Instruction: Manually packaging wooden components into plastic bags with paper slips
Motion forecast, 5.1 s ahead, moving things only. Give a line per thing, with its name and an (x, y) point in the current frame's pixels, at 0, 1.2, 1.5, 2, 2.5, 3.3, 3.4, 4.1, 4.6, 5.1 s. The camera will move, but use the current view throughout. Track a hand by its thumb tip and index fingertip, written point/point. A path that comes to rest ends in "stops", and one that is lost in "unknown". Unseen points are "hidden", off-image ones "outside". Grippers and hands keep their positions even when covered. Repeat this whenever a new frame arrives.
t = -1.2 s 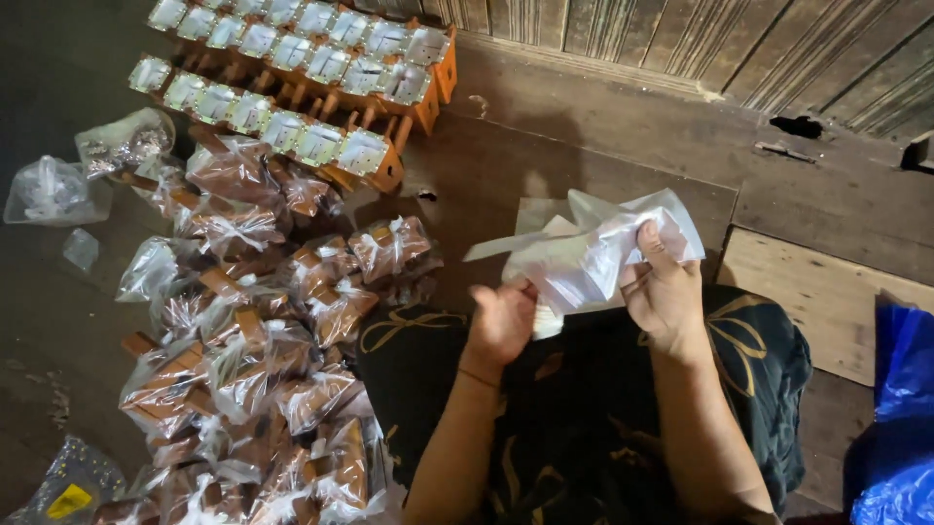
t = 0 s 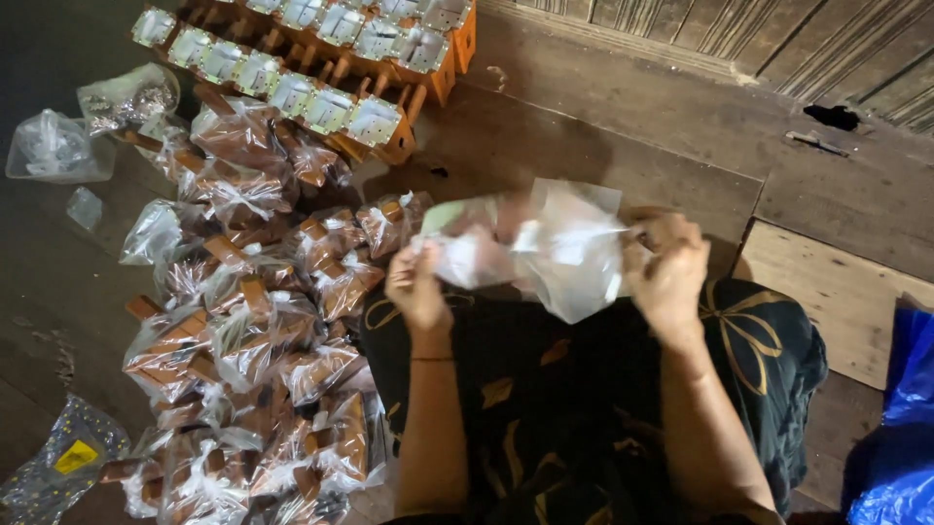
clear plastic bag: (533, 248) (426, 257) (477, 282) (493, 266) (473, 239) (546, 255) (539, 257) (532, 270) (544, 267) (539, 241)
wooden block with metal plate: (381, 125) (381, 125) (381, 125) (381, 125) (381, 125) (381, 125) (381, 125) (373, 143) (483, 157) (505, 184)
left hand: (433, 243)/(425, 245) (423, 257)/(425, 245) (503, 285)/(506, 278) (450, 259)/(437, 251) (512, 271)/(518, 277) (493, 268)/(494, 267) (500, 280)/(500, 277) (527, 256)/(524, 250) (527, 264)/(513, 272) (505, 246)/(512, 262)
right hand: (628, 245)/(635, 250) (557, 273)/(568, 248) (545, 265)/(544, 252) (559, 254)/(563, 257) (518, 284)/(538, 273) (585, 259)/(584, 253) (552, 218)/(564, 203) (388, 153)/(382, 159) (472, 172)/(476, 182) (553, 189)/(539, 156)

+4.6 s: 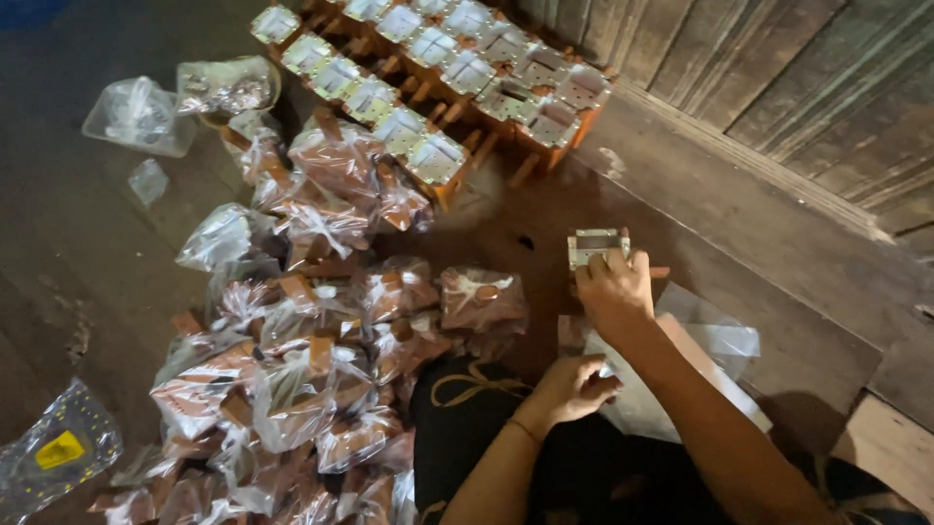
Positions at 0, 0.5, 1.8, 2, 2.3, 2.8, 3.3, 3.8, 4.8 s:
clear plastic bag: (642, 394) (655, 376) (538, 363) (568, 364) (594, 377) (641, 390) (642, 385) (624, 365) (606, 379)
wooden block with metal plate: (600, 255) (599, 276) (571, 379) (583, 371) (603, 380) (627, 386) (630, 389) (614, 373) (597, 385)
left hand: (622, 384)/(601, 387) (615, 369)/(615, 387) (536, 364)/(549, 375) (584, 395)/(588, 399) (605, 391)/(611, 372) (579, 384)/(569, 386) (587, 349)/(595, 357) (610, 340)/(602, 318) (591, 344)/(593, 320)
right hand: (585, 269)/(587, 280) (653, 296)/(646, 258) (615, 376)/(614, 374) (628, 382)/(628, 382) (632, 366)/(629, 372) (712, 392)/(719, 379) (683, 355)/(677, 351) (621, 326)/(618, 323) (613, 376)/(607, 356)

